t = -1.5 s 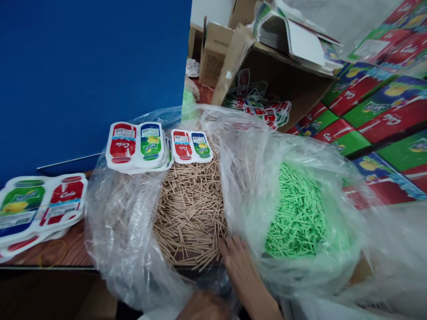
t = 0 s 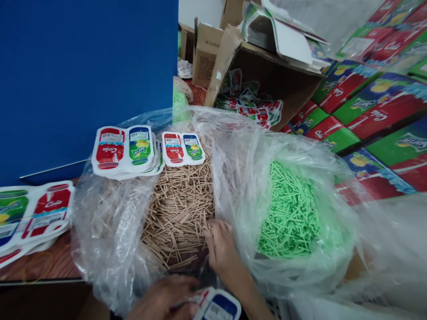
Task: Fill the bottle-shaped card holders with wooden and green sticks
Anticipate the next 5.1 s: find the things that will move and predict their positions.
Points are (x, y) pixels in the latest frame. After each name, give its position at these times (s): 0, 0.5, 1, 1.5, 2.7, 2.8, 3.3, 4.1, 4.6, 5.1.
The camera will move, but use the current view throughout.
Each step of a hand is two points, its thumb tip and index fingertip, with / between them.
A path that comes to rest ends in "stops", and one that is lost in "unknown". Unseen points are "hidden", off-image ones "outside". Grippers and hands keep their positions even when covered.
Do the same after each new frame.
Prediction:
Cola/Sprite bottle-shaped card holder: (212, 307) (217, 285) (225, 281) (181, 242) (191, 270) (174, 245) (170, 235) (166, 232) (168, 232) (170, 233)
bunch of brown wooden sticks: (209, 231) hidden hidden hidden (216, 229) (219, 231) (222, 234) (221, 234) (222, 236) (218, 238)
left hand: (198, 307)/(202, 299) (202, 266)/(207, 272) (210, 265)/(219, 268) (175, 226)/(173, 223) (189, 258)/(190, 269) (176, 243)/(170, 253) (173, 230)/(166, 232) (165, 222)/(165, 219) (165, 221)/(166, 216) (167, 221)/(168, 216)
right hand: (211, 232)/(202, 230) (191, 245)/(190, 238) unknown

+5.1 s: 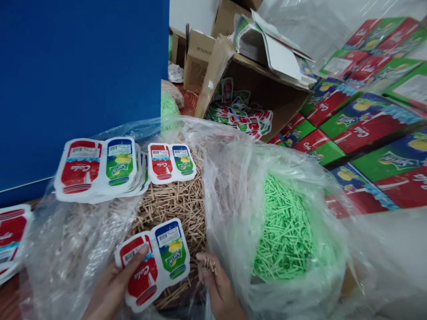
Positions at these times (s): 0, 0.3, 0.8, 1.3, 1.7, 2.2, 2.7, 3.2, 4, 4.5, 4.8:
Cola/Sprite bottle-shaped card holder: (153, 264) (154, 264) (155, 264) (156, 265) (160, 264) (162, 263) (160, 262) (160, 262) (160, 265) (163, 291) (183, 305)
bunch of brown wooden sticks: (209, 265) (209, 263) (207, 262) (208, 263) (207, 261) (207, 260) (207, 258) (206, 258) (207, 259) (212, 258) (230, 259)
left hand: (150, 250)/(152, 242) (151, 251)/(152, 244) (155, 248)/(154, 247) (156, 249)/(154, 249) (162, 250)/(156, 251) (165, 251)/(156, 252) (164, 252)/(156, 252) (161, 252)/(153, 251) (160, 249)/(154, 249) (167, 266)/(158, 270) (184, 286)/(183, 285)
right hand: (205, 270)/(195, 259) (205, 268)/(194, 258) (204, 267)/(194, 257) (204, 269)/(193, 258) (205, 267)/(194, 255) (206, 264)/(194, 254) (206, 264)/(193, 254) (204, 264)/(193, 254) (205, 262)/(193, 253) (210, 263)/(199, 252) (234, 251)/(221, 247)

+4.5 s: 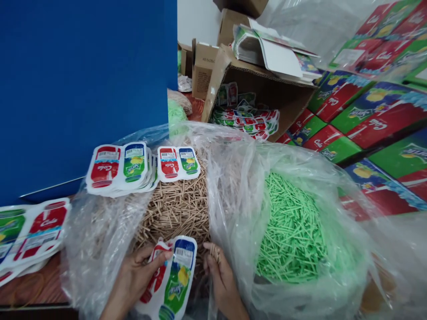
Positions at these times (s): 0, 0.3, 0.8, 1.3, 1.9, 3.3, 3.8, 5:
Cola/Sprite bottle-shaped card holder: (168, 277) (184, 289) (183, 299) (184, 310) (186, 305) (190, 316) (175, 288) (192, 278)
bunch of brown wooden sticks: (214, 252) (227, 250) (200, 266) (198, 257) (198, 259) hidden hidden hidden
left hand: (172, 256)/(165, 259) (186, 272)/(185, 273) (191, 279)/(192, 278) (193, 285)/(192, 288) (189, 285)/(188, 292) (184, 305)/(200, 306) (155, 281)/(171, 266) (192, 274)/(188, 269)
right hand: (212, 256)/(202, 247) (230, 242)/(220, 239) (193, 265)/(178, 268) (199, 243)/(189, 250) (197, 252)/(182, 261) (190, 297)/(178, 301) (214, 278)/(197, 255) (220, 277)/(207, 266)

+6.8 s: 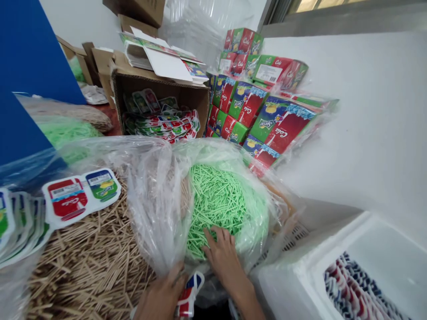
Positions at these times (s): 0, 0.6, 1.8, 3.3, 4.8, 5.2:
Cola/Sprite bottle-shaped card holder: (189, 295) (188, 294) (200, 256) (208, 250) hidden hidden
bunch of green sticks: hidden hidden (225, 218) (226, 221) (209, 241) (208, 244)
left hand: (163, 312)/(187, 278) (165, 313)/(189, 280) (203, 254)/(209, 253) (205, 254)/(210, 258) unknown
right hand: (205, 246)/(203, 229) (209, 242)/(203, 236) (229, 233)/(218, 212) (223, 215)/(222, 211) (207, 243)/(195, 236) (205, 249)/(195, 239)

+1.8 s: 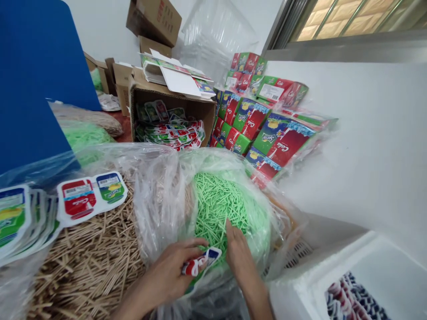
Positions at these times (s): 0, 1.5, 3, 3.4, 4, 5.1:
Cola/Sprite bottle-shaped card holder: (200, 265) (208, 260) hidden hidden hidden (162, 291)
bunch of green sticks: (225, 228) (227, 230) (210, 250) (209, 253) (210, 255) (192, 276)
right hand: (230, 244)/(219, 221) (225, 224)/(223, 220) (207, 252)/(196, 243) (205, 257)/(196, 247) (205, 259)/(198, 249) (183, 276)/(170, 283)

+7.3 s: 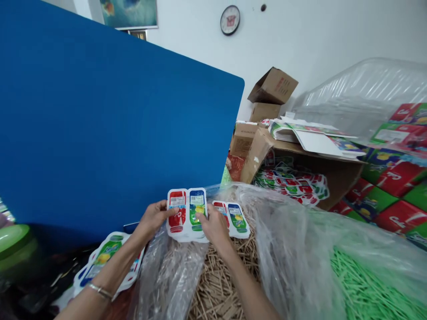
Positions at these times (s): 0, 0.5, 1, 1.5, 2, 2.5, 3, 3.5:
Cola/Sprite bottle-shaped card holder: (230, 219) (230, 219) (233, 215) (234, 213) (237, 276) (175, 287) (177, 302) (178, 305)
left hand: (184, 204)/(180, 209) (196, 211)/(197, 202) (224, 231)/(230, 230) (233, 247)/(241, 243) (237, 263)/(232, 255) (182, 275)/(175, 271) (183, 296)/(175, 288) (187, 299)/(178, 293)
right hand: (199, 214)/(199, 209) (236, 215)/(242, 210) (250, 215)/(245, 212) (257, 218)/(249, 215) (279, 273)/(272, 271) outside outside outside

